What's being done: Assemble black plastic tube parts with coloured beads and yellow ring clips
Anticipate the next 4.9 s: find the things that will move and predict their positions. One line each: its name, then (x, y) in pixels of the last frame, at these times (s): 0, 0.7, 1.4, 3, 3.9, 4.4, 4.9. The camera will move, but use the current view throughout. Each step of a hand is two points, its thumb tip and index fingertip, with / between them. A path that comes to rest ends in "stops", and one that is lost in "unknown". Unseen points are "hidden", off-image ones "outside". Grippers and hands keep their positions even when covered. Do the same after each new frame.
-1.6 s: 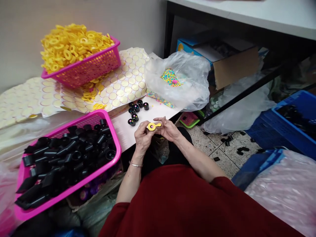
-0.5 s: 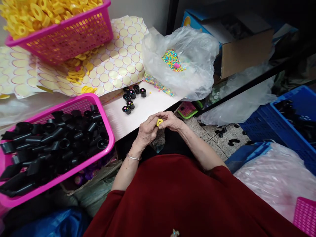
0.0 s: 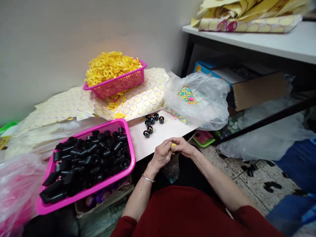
handful of yellow ring clips: hidden hidden hidden (99, 36) (174, 119) (170, 118) (171, 120)
black tube with beads: (161, 120) (161, 120) (161, 120) (161, 120) (161, 120) (161, 122) (164, 134)
left hand: (173, 149)/(177, 145) (160, 142)/(158, 144) (159, 144)/(157, 144) (159, 141)/(159, 143) (165, 126)/(163, 124) (164, 122)/(163, 123) (168, 135)/(166, 133)
right hand: (172, 150)/(167, 144) (175, 148)/(176, 146) (88, 70)/(93, 51) (103, 40)/(104, 42) (175, 120)/(172, 115) (169, 116)/(171, 109) (174, 117)/(173, 117)

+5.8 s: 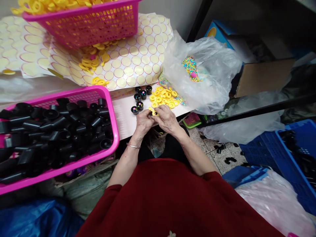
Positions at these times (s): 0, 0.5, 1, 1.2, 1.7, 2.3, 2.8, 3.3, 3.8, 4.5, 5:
black tube with beads: (151, 115) (151, 117) (154, 119) (154, 121) (153, 119) (165, 136) hidden hidden hidden hidden hidden
yellow ring clip: (153, 111) (153, 112) (155, 115) (155, 116) (154, 115) (168, 133) (170, 140) (167, 136) (169, 136) hidden hidden
black tube with beads: (134, 110) (134, 110) (134, 110) (134, 110) (134, 110) (134, 110) (134, 110) (134, 110) (134, 110) (137, 113) (148, 115)
left hand: (154, 118)/(153, 117) (152, 114)/(152, 118) (155, 110)/(154, 116) (155, 109)/(154, 115) (161, 120)/(156, 116) (169, 141)/(168, 132) (172, 147)/(172, 140) (170, 143)/(170, 136) (169, 144)/(168, 134) (141, 115)/(138, 113) (147, 119)/(145, 113)
right hand: (152, 116)/(151, 112) (152, 116)/(150, 114) (156, 107)/(153, 112) (154, 107)/(153, 112) (157, 110)/(155, 113) (162, 114)/(159, 128) (171, 144)/(161, 138) (167, 140)/(159, 132) (165, 140)/(160, 130) (160, 112)/(163, 114) (159, 111)/(162, 110)

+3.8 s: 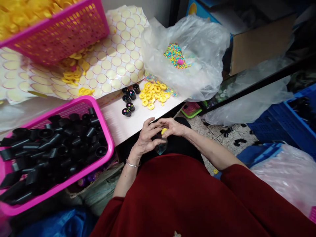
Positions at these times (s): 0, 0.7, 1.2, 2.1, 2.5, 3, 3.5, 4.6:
black tube with beads: (126, 112) (130, 114) (140, 114) (139, 118) (139, 116) (140, 115) (141, 116) (142, 118)
yellow ring clip: hidden hidden (152, 106) (140, 115) (139, 113) (140, 111) (141, 113) (142, 115)
left hand: (164, 139)/(162, 129) (134, 116)/(130, 114) (140, 118)/(137, 113) (138, 114)/(136, 113) (137, 111)/(135, 111) (138, 110)/(136, 110) (139, 111)/(138, 111) (140, 109)/(139, 111)
right hand: (160, 137)/(155, 127) (151, 109)/(156, 111) (151, 108)/(154, 107) (140, 118)/(138, 115) (138, 117)/(139, 112) (139, 115)/(140, 113) (141, 116)/(141, 114) (138, 107)/(142, 112)

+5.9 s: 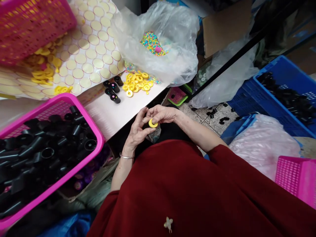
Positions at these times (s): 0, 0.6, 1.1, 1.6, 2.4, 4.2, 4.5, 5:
yellow ring clip: (153, 123) (158, 127) (153, 120) (150, 116) hidden hidden hidden hidden
black tube with beads: (115, 98) (115, 98) (115, 98) (116, 100) (129, 102) stops
left hand: (155, 129)/(145, 107) (160, 133)/(156, 110) (150, 123)/(145, 109) (122, 100)/(116, 98) (134, 103)/(128, 100) (125, 98)/(130, 100) stops
right hand: (152, 122)/(149, 119) (158, 131)/(150, 124) (150, 124)/(146, 118) (148, 113)/(150, 113) (126, 94)/(126, 92) (128, 101)/(128, 97) (128, 95)/(132, 104) (123, 92)/(130, 97)

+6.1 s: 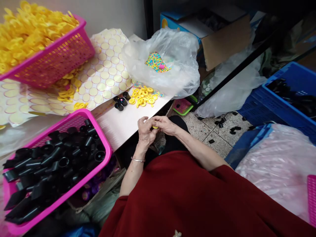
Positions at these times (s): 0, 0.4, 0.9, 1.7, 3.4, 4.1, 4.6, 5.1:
black tube with beads: (119, 106) (119, 106) (119, 106) (128, 114) (129, 115) (130, 114) (130, 114) (132, 117)
left hand: (158, 126)/(158, 125) (159, 124)/(159, 123) (154, 124)/(153, 120) (132, 115)/(127, 111) (133, 115)/(130, 112) (134, 115)/(130, 111) (134, 116)/(130, 112) (135, 119)/(130, 114)
right hand: (152, 123)/(150, 123) (154, 125)/(150, 122) (154, 128)/(153, 124) (142, 98)/(140, 99) (134, 89)/(132, 90) (133, 85)/(131, 86) (133, 89)/(131, 91) (141, 116)/(141, 118)

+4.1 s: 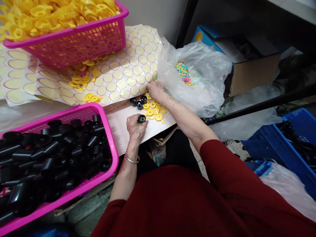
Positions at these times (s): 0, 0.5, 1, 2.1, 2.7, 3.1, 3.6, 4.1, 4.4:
black tube with beads: (142, 118) (142, 119) (142, 124) (143, 125) (143, 125) (143, 125) (142, 126) (140, 127) (143, 125)
left hand: (145, 121)/(142, 116) (146, 121)/(143, 116) (145, 125)/(142, 119) (148, 127)/(145, 121) (148, 127)/(145, 121) (148, 127)/(146, 122) (147, 127)/(147, 123) (147, 126)/(146, 126) (148, 127)/(146, 121)
right hand: (152, 88)/(149, 88) (152, 93)/(149, 94) (153, 124)/(152, 126) (154, 127)/(152, 129) (153, 123)/(153, 123) (154, 125)/(152, 126) (145, 123)/(144, 126) (144, 124)/(142, 127) (159, 119)/(157, 120)

